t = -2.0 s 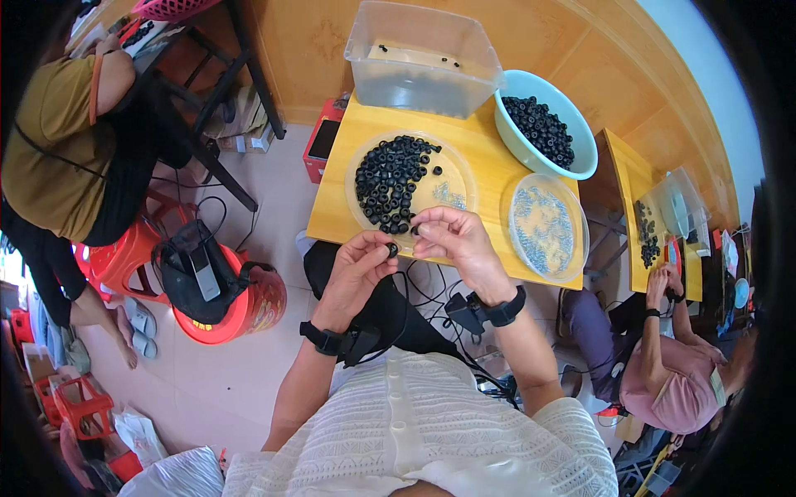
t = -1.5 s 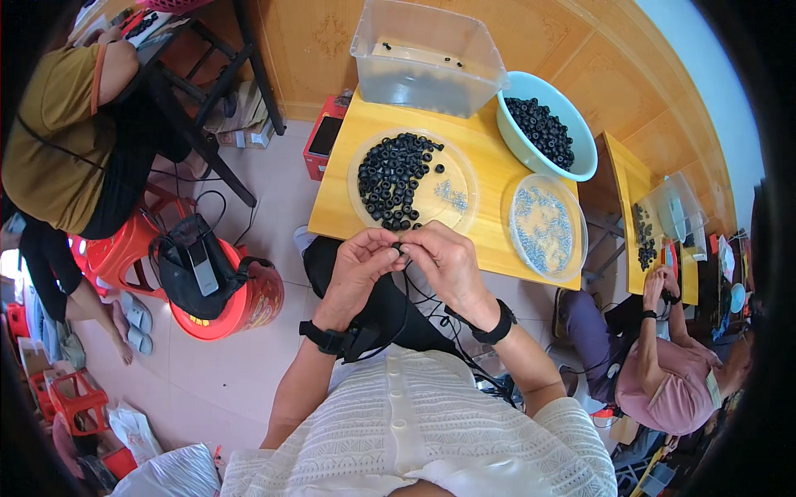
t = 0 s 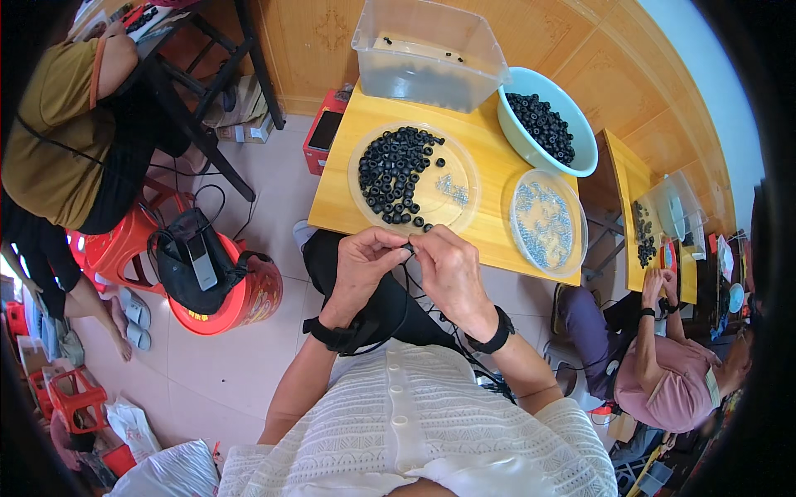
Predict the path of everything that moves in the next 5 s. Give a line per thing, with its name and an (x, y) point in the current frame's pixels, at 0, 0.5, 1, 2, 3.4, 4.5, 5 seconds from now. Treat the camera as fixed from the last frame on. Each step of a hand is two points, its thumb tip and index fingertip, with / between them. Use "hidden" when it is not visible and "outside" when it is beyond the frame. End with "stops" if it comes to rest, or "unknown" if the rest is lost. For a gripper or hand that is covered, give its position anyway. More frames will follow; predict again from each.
small black plastic wheel: (440, 163) (440, 163) (440, 163) (440, 163) (425, 201) (389, 246) (392, 245)
left hand: (406, 253)/(405, 241) (408, 252)/(408, 240) (403, 240)/(401, 232) (412, 253)/(419, 261) (389, 235)/(400, 234) (382, 242)/(388, 238) (383, 240)/(389, 238)
right hand: (422, 251)/(416, 239) (422, 247)/(422, 244) (408, 249)/(412, 239) (422, 264)/(430, 258) (427, 211)/(424, 197) (449, 187)/(447, 183) (463, 164)/(463, 163)

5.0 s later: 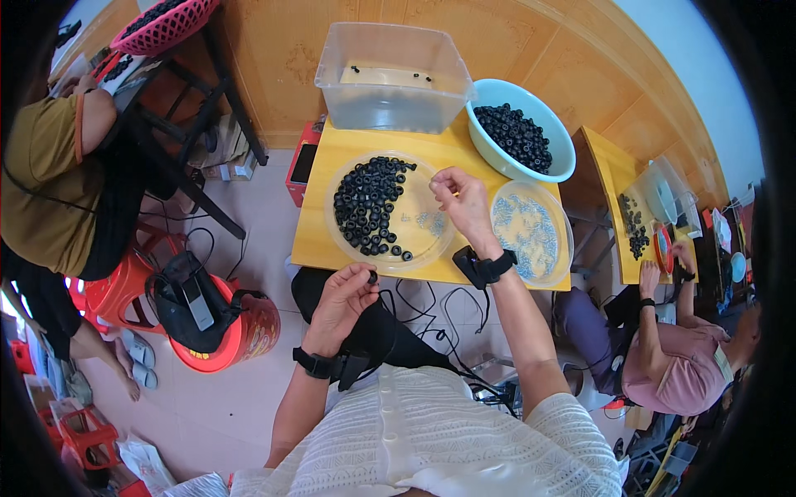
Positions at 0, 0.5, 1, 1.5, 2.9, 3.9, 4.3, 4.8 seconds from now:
small black plastic wheel: (372, 277) (369, 278) (365, 279) (363, 279) (375, 278) (380, 297) (375, 294) (371, 291)
right hand: (437, 188)/(437, 186) (449, 202)/(443, 198) (436, 199)/(428, 191) (431, 201)/(427, 196) (390, 278)/(386, 273) (432, 249)/(431, 248) (428, 191)/(420, 186) (419, 175)/(415, 168)

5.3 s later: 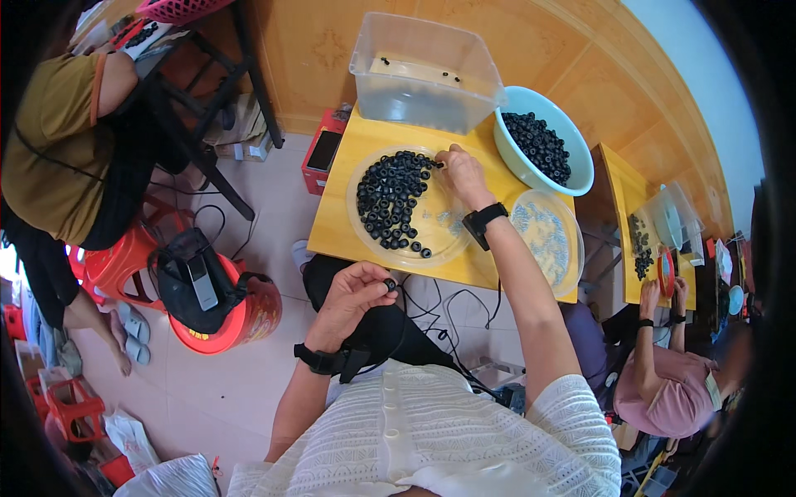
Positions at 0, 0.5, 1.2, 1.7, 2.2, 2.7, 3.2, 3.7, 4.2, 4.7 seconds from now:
small black plastic wheel: (387, 286) (386, 286) (307, 236) (309, 239) (331, 251) (368, 263) (405, 275) (412, 278) (413, 274) (410, 268)
small black plastic wheel: (442, 164) (451, 176) (454, 177) (455, 177) (453, 181) (442, 212) (422, 276) (422, 280) (420, 276) (415, 270)
right hand: (446, 172)/(441, 163) (461, 173)/(455, 167) (454, 182)/(456, 175) (459, 183)/(457, 173) (454, 189)/(450, 180) (446, 215)/(440, 206) (429, 276)/(424, 264) (430, 280)/(423, 272) (430, 277)/(427, 269) (419, 273)/(423, 268)

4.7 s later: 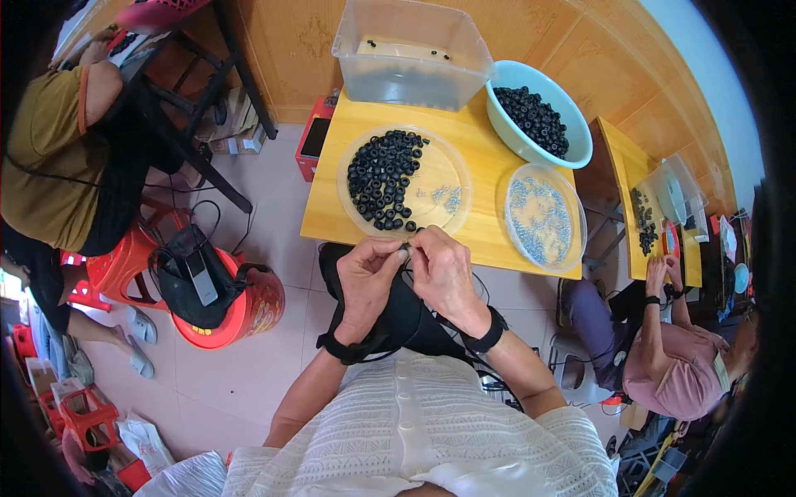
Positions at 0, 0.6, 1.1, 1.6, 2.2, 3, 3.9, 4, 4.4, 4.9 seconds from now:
small black plastic wheel: (404, 247) (411, 246) (421, 262) hidden hidden hidden hidden hidden hidden hidden
small black plastic wheel: (408, 248) (415, 247) (424, 263) hidden hidden hidden hidden hidden hidden hidden
small black plastic wheel: hidden hidden hidden hidden (418, 156) (398, 231) (385, 242) stops
left hand: (401, 252)/(399, 243) (401, 250)/(407, 249) (414, 258)/(420, 266) (412, 251)/(419, 255) (394, 254)/(401, 255) (391, 237)/(392, 222) unknown
right hand: (414, 252)/(417, 247) (414, 255)/(422, 245) (424, 265)/(428, 256) (549, 128)/(556, 113) (429, 160)/(420, 152) (404, 237)/(402, 224) (417, 179)/(417, 172) (416, 179)/(415, 171) (418, 176)/(416, 171) (422, 200)/(415, 199)

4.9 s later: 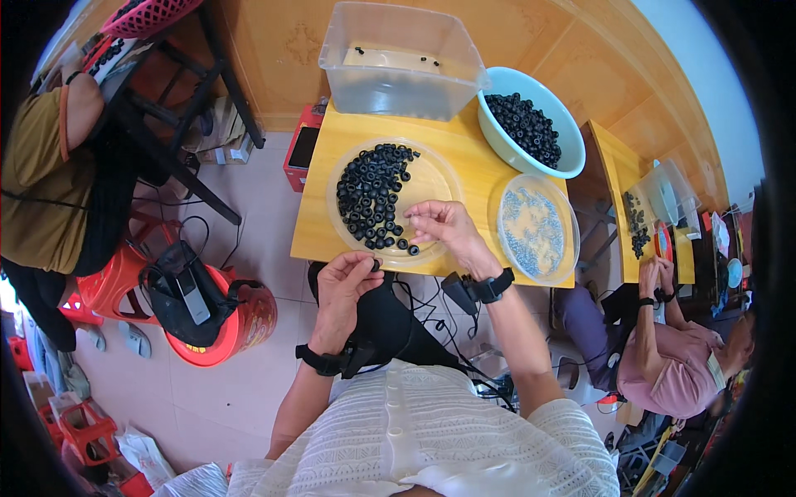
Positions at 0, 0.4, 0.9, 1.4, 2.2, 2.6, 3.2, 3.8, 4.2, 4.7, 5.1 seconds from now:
small black plastic wheel: (376, 265) (386, 273) (383, 286) (383, 277) (393, 275) (401, 285) (406, 296) (402, 289) (393, 278) (385, 276) (385, 278)
small black plastic wheel: (417, 154) (417, 154) (417, 154) (417, 154) (417, 154) (417, 154) (417, 154) (417, 154) (417, 154) (417, 154) (435, 165)
left hand: (367, 261)/(370, 255) (373, 261)/(386, 261) (380, 274)/(388, 274) (375, 268)/(389, 267) (390, 281)/(391, 265) (397, 290)/(399, 276) (399, 301)/(405, 289) (399, 295)/(401, 282) (388, 283)/(388, 269) (380, 281)/(381, 270) (381, 282)/(381, 271)
right hand: (413, 218)/(406, 216) (392, 262)/(389, 252) (395, 287)/(395, 273) (408, 272)/(407, 263) (409, 280)/(405, 273) (417, 291)/(414, 277) (420, 301)/(414, 286) (414, 288)/(414, 284) (422, 269)/(414, 263) (424, 162)/(418, 151) (446, 164)/(438, 158)

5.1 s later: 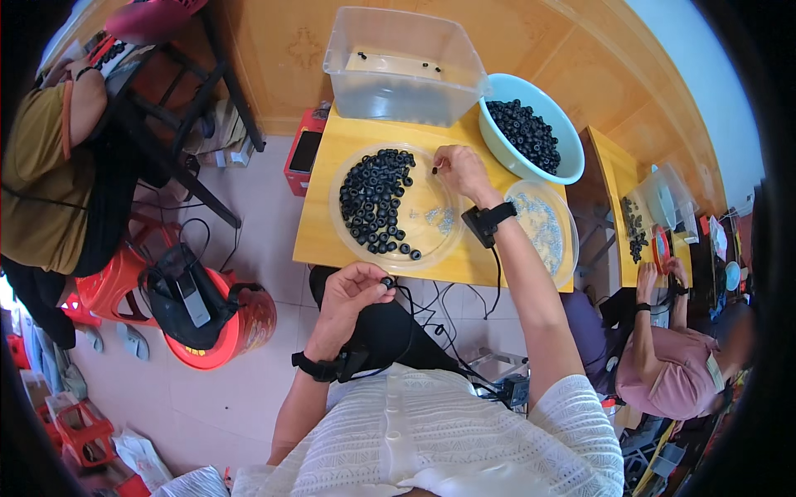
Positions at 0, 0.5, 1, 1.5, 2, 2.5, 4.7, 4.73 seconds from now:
small black plastic wheel: (387, 282) (388, 284) (390, 284) (393, 283) (388, 281) (393, 283) (518, 172) (518, 172)
small black plastic wheel: (435, 170) (432, 166) (445, 217) (424, 263) (410, 275) (397, 287) (522, 169) (522, 169)
left hand: (383, 286)/(383, 275) (384, 292)/(384, 279) (385, 291)/(386, 278) (386, 290)/(387, 276) (383, 286)/(385, 271) (391, 288)/(389, 275) (396, 276)/(400, 268) (394, 276)/(398, 267)
right hand: (447, 169)/(439, 164) (438, 171)/(440, 170) (446, 218)/(442, 211) (430, 263)/(422, 254) (416, 275)/(408, 265) (410, 284)/(402, 274) (511, 191)/(514, 173) (531, 167)/(535, 145)

